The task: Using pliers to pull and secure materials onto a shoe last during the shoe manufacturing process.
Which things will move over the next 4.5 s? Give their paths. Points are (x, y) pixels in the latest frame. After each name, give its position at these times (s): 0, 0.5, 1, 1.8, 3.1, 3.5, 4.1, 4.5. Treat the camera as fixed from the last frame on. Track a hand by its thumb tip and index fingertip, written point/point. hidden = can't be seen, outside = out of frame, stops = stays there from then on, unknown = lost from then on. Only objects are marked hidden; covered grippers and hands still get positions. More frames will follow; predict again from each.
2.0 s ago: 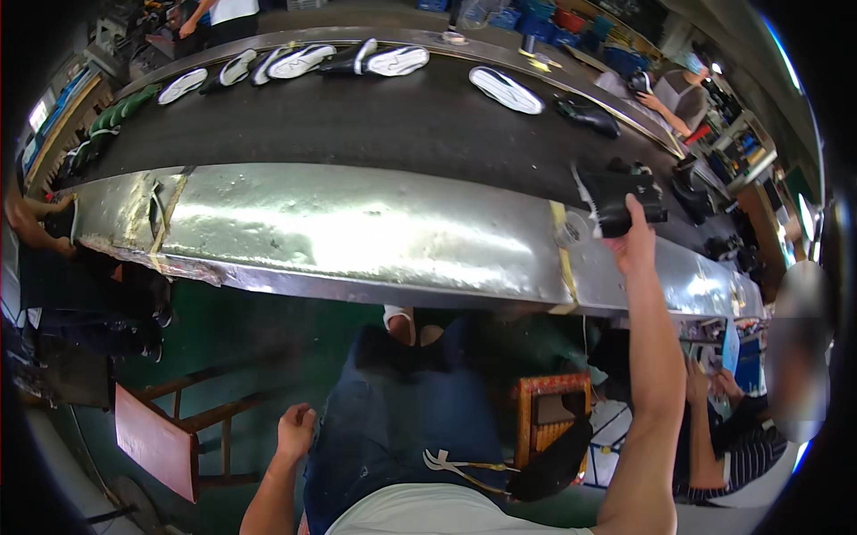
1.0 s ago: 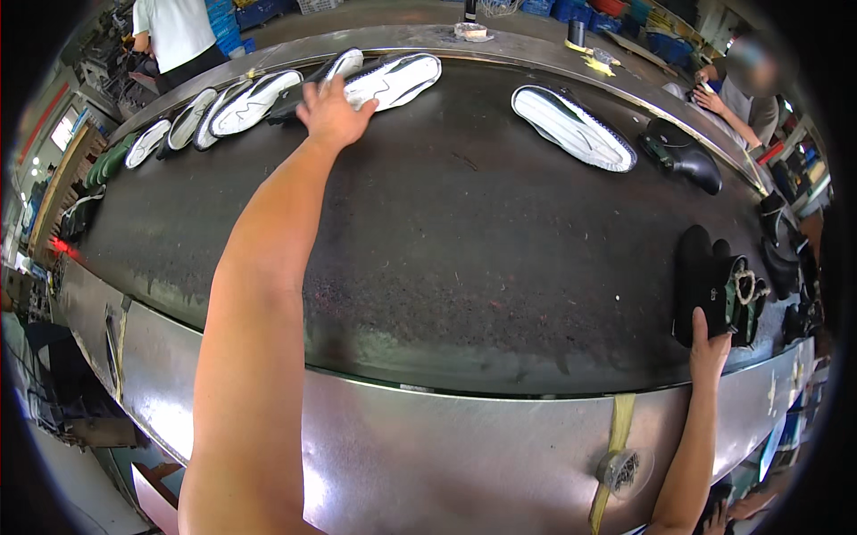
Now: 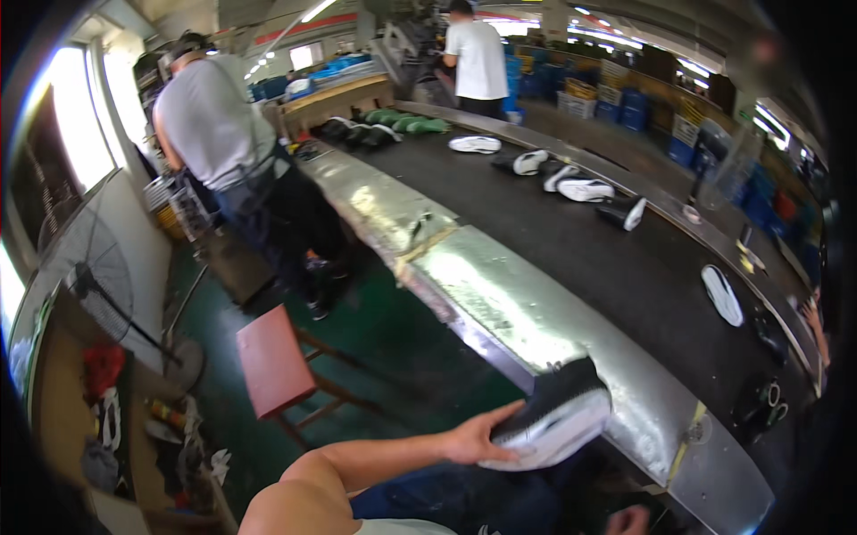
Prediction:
black boot on a last with white insole: (553, 417) outside (480, 528) outside outside outside outside outside
metal lasting pliers: hidden hidden hidden (550, 515) (534, 500) (529, 495) (591, 505) (630, 498)
left hand: (514, 458)/(524, 403) outside/(515, 510) (527, 508)/(537, 494) (473, 529)/(495, 504) outside outside outside outside/(482, 496)
right hand: (616, 520)/(630, 512) outside outside outside outside outside outside outside

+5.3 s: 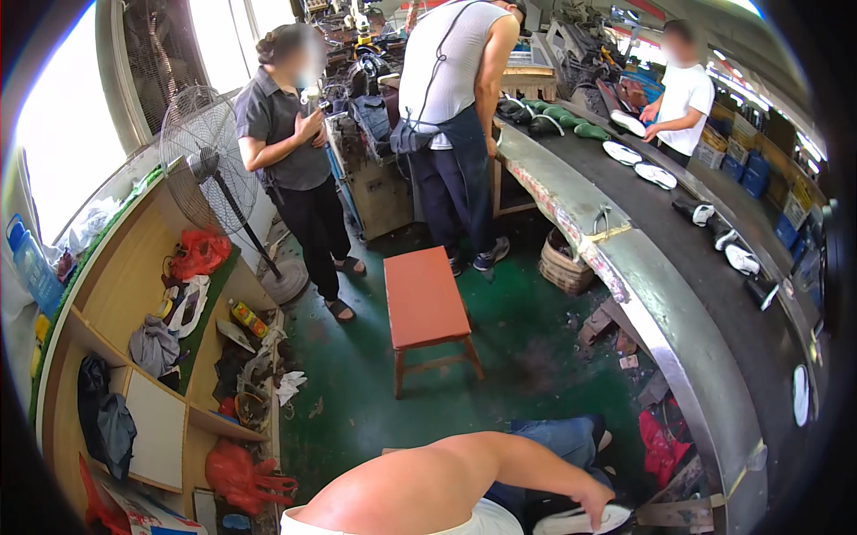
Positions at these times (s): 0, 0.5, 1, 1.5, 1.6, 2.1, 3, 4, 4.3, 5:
metal lasting pliers: hidden hidden outside outside outside outside (576, 531) (578, 531) outside (584, 523)
left hand: (594, 528)/(606, 507) (590, 520)/(615, 507) (573, 514)/(579, 504) (569, 520)/(576, 514) (567, 521)/(572, 515) (564, 523)/(568, 521) (575, 509)/(590, 484) (571, 512)/(602, 497) (575, 509)/(600, 498) (573, 515)/(582, 482)

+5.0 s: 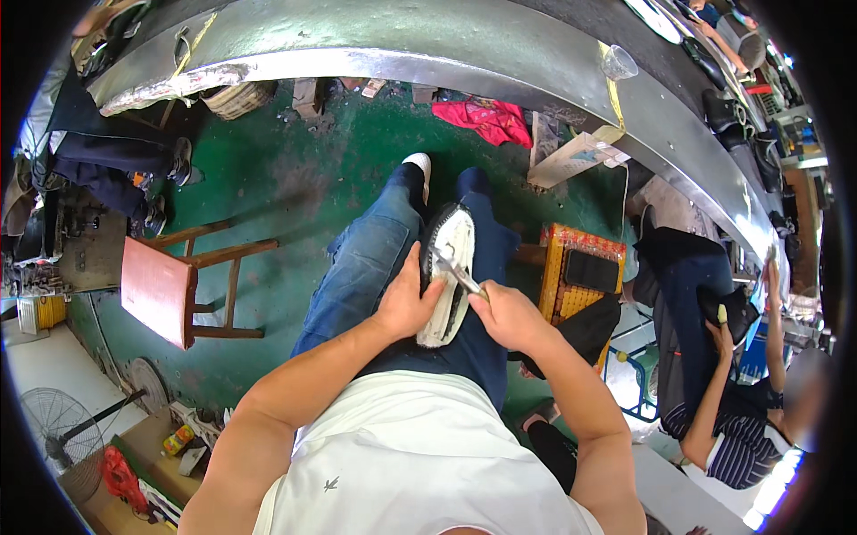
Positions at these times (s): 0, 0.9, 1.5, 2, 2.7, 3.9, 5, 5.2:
black boot on a last with white insole: (446, 274) (427, 257) (427, 280) (430, 283) (433, 285) (491, 301) (439, 291) (443, 287)
metal lasting pliers: (462, 278) (507, 313) (488, 343) (487, 342) (490, 336) (543, 241) (449, 332) (448, 332)
left hand: (442, 283)/(412, 243) (414, 213)/(434, 220) (426, 235)/(436, 245) (431, 239)/(435, 244) (450, 238)/(429, 235) (439, 343)/(433, 267) (427, 333)/(407, 272) (429, 334)/(409, 270)
right hand: (471, 298)/(485, 299) (494, 333)/(490, 333) (502, 374)/(505, 348) (499, 372)/(504, 343) (497, 366)/(506, 363) (534, 287)/(513, 259) (477, 348)/(479, 331) (472, 361)/(472, 345)

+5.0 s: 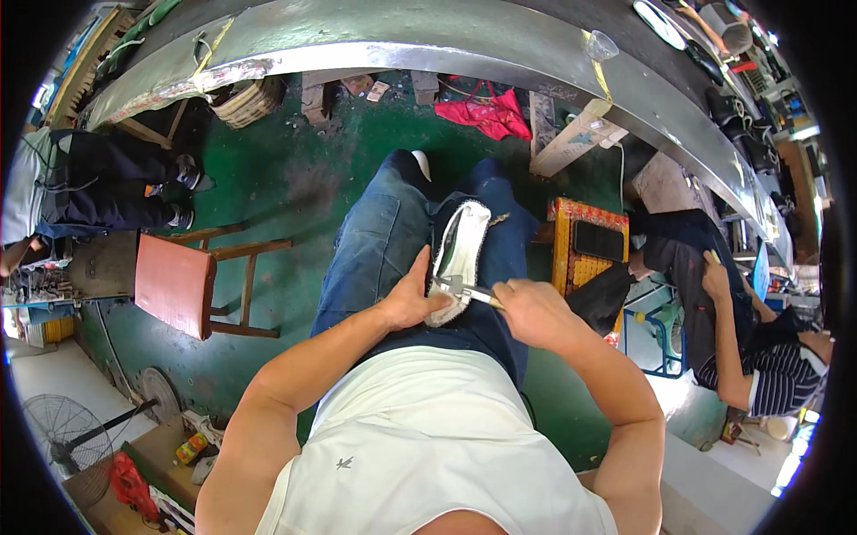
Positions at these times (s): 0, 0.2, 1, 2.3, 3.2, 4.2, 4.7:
black boot on a last with white insole: (458, 261) (461, 257) (452, 237) (457, 247) (465, 211) (474, 222) (502, 160)
metal lasting pliers: (471, 293) (473, 293) (469, 280) (479, 235) (486, 316) stops
left hand: (449, 301)/(426, 246) (450, 302)/(427, 245) (420, 236)/(424, 237) (459, 275)/(461, 240) (447, 257)/(422, 192) (411, 198)/(429, 197) (459, 128)/(493, 141)
right hand: (499, 309)/(499, 293) (495, 323)/(494, 307) (480, 299)/(481, 285) (485, 246)/(499, 255) (491, 298)/(509, 239) (473, 275)/(485, 223) (488, 255)/(520, 175)

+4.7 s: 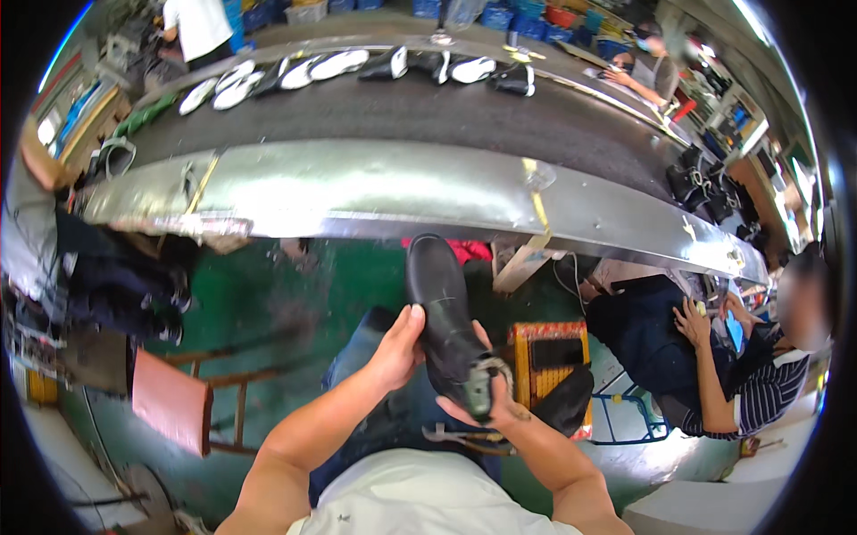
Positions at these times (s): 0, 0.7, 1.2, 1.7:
black boot on a last with white insole: (451, 325) (606, 137) (597, 135) (541, 112)
left hand: (413, 303)/(445, 304) (424, 222)/(417, 193) (421, 226)/(412, 199) (411, 225)/(404, 198)
right hand: (446, 403)/(466, 337) (593, 141)/(605, 142) (587, 132)/(595, 139) (558, 113)/(551, 117)

